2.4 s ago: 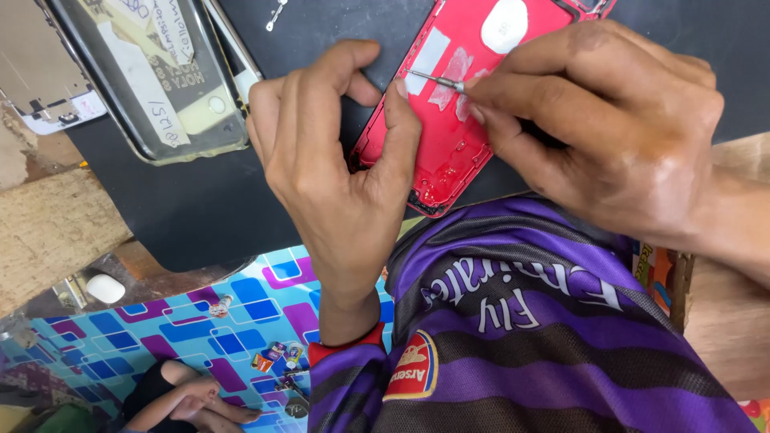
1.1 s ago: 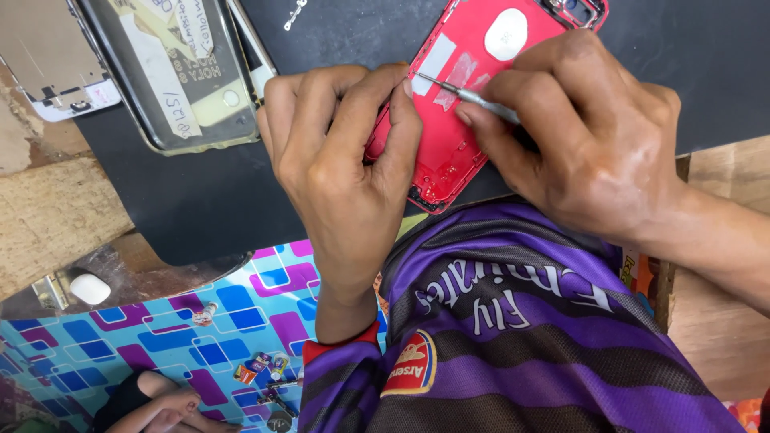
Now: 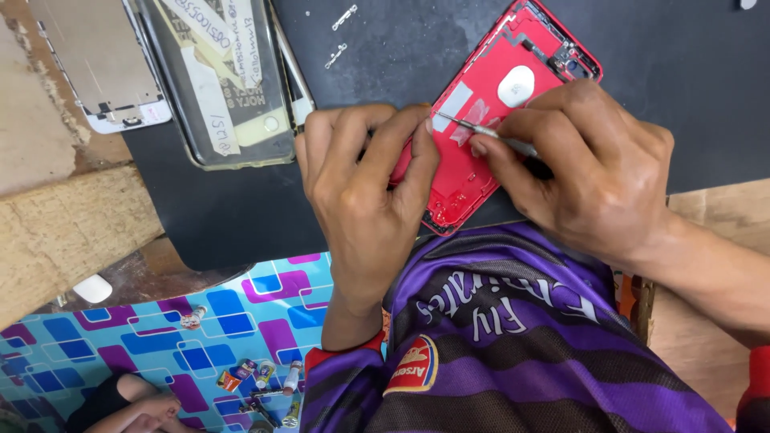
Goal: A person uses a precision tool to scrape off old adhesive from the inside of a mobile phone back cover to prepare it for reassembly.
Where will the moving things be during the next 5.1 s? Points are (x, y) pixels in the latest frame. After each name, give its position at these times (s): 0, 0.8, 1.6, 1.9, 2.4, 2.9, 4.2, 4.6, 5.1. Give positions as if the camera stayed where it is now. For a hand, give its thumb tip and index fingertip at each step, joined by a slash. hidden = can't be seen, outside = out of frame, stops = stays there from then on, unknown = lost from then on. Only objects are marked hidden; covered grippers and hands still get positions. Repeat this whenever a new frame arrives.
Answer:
silver precision screwdriver: (503, 140) (493, 48) (483, 46) (490, 40) (494, 41) (499, 43) (497, 41) (500, 48) (503, 40)
left hand: (432, 128)/(428, 110) (426, 145)/(420, 117) stops
right hand: (484, 120)/(508, 125) (465, 52)/(488, 33) (455, 51)/(478, 32) (458, 55)/(482, 32) (461, 55)/(485, 36) (462, 52)/(489, 41) (465, 55)/(489, 37) (472, 42)/(496, 39) (480, 19)/(499, 17)

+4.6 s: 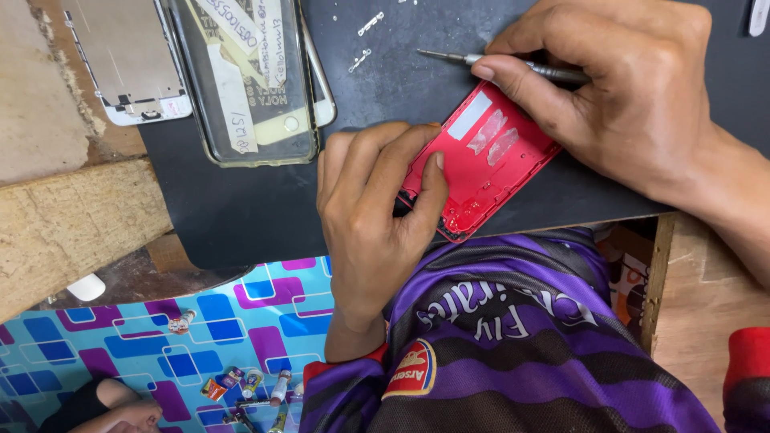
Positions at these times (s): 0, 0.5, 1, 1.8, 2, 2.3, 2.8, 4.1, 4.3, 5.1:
silver precision screwdriver: (508, 66) (510, 59) (505, 56) (505, 54) (504, 54) (516, 50) (518, 41) (515, 48) (558, 100) (513, 149)
right hand: (482, 60)/(505, 57) (489, 39)/(507, 38) (493, 29)/(513, 26) (493, 22)/(513, 23) (493, 25)/(515, 22) (506, 29)/(536, 28) (488, 38)/(514, 31) (500, 21)/(519, 22) (521, 91)/(546, 84) (491, 148)/(515, 145)

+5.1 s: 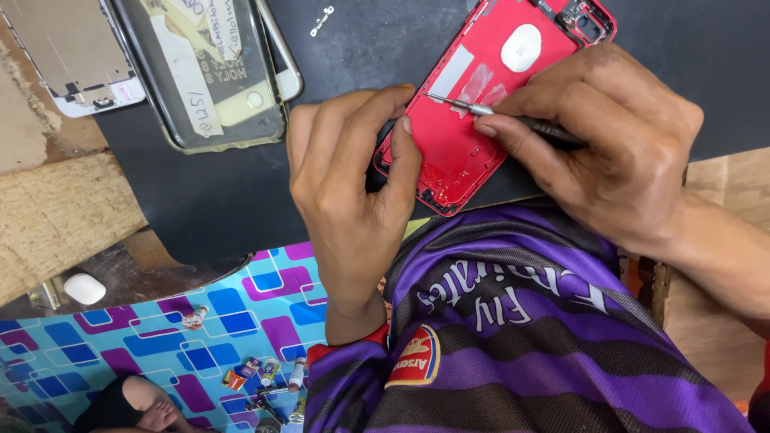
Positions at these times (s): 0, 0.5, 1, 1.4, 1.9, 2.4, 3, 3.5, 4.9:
red phone back cover: (490, 94) (488, 93) (488, 92) (487, 93) (486, 92) (487, 93) (484, 92) (485, 91) (460, 94)
silver precision screwdriver: (508, 118) (505, 121) (500, 125) (497, 126) (494, 129) (495, 124) (498, 127) (500, 125) outside
left hand: (411, 127)/(410, 92) (411, 127)/(410, 92) (411, 126)/(410, 90) (413, 125)/(409, 94) (413, 124)/(409, 96) (410, 126)/(410, 102) (408, 127)/(408, 102) (408, 127)/(408, 102) (393, 134)/(387, 109)
right hand: (484, 118)/(509, 113) (476, 117)/(499, 115) (474, 117)/(490, 117) (466, 124)/(486, 108) (472, 130)/(479, 118) (472, 113)/(491, 118) (457, 124)/(502, 103) (460, 120)/(499, 100) (516, 37)/outside

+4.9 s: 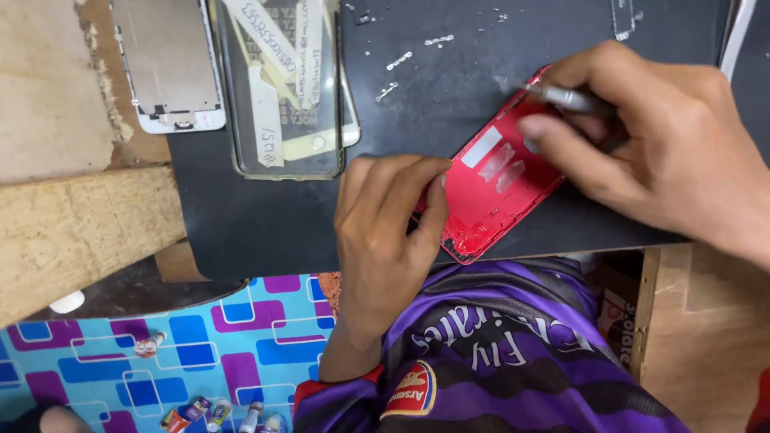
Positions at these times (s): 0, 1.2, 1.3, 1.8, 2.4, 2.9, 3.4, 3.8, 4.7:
red phone back cover: (505, 162) (496, 176) (497, 176) (498, 183) (492, 180) (491, 187) (497, 189) (504, 175) (505, 172)
silver precision screwdriver: (573, 100) (409, 73) (408, 74) (432, 92) (491, 178) (471, 187) (466, 184) (524, 133) (504, 107)
small metal bracket: (386, 91) hidden hidden hidden (462, 173) (443, 180) hidden hidden hidden
left hand: (444, 185)/(448, 166) (440, 183)/(440, 163) (441, 184)/(439, 165) (434, 186)/(432, 167) (416, 191)/(418, 167) (429, 199)/(422, 163) (445, 201)/(436, 158) (446, 186)/(435, 152) (442, 186)/(424, 152)
right hand: (540, 127)/(550, 90) (414, 94)/(417, 74) (414, 92)/(419, 71) (443, 112)/(432, 88) (492, 183)/(485, 162) (474, 189)/(471, 170) (472, 183)/(473, 166) (509, 159)/(508, 127) (502, 117)/(487, 85)

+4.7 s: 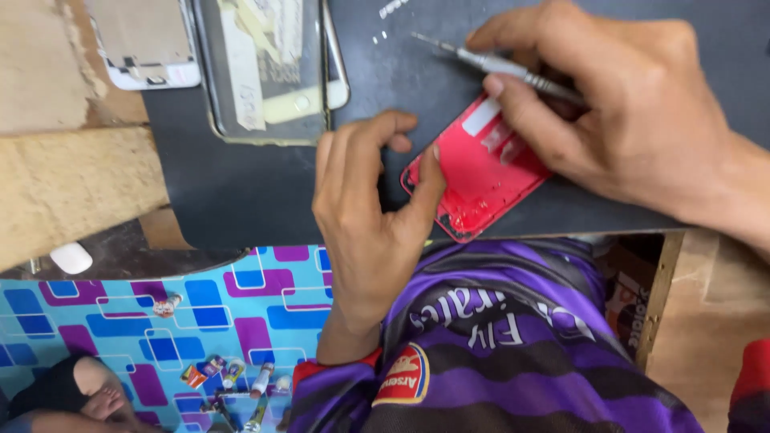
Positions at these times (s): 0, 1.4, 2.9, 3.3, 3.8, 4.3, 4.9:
red phone back cover: (503, 142) (483, 143) (517, 91) (511, 83) (510, 85) (516, 85) (516, 80)
silver precision screwdriver: (505, 69) (463, 59) (569, 149) (568, 123) (519, 140) (514, 138) (511, 135)
left hand: (434, 159)/(413, 121) (429, 152)/(412, 123) (433, 130)/(416, 117) (429, 120)/(417, 110) (437, 121)/(424, 115) (438, 123)/(425, 117) (438, 121)/(425, 105)
right hand: (504, 80)/(487, 43) (470, 64)/(452, 57) (555, 154)/(572, 133) (558, 128)/(576, 108) (516, 147)/(521, 127) (510, 142)/(514, 124) (508, 139)/(511, 123)

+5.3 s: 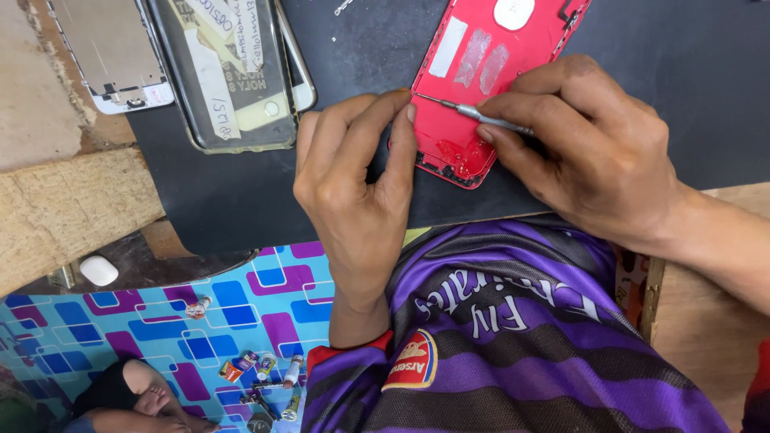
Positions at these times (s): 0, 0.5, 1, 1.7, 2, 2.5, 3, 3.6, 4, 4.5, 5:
right hand: (492, 125)/(491, 106) (483, 126)/(480, 107) (485, 113)/(489, 104) (485, 113)/(490, 104) (482, 125)/(488, 111) (479, 110)/(493, 105) (479, 105)/(501, 99) (472, 104)/(506, 110) (471, 107)/(500, 91) (473, 111)/(492, 89) (478, 104)/(495, 99)

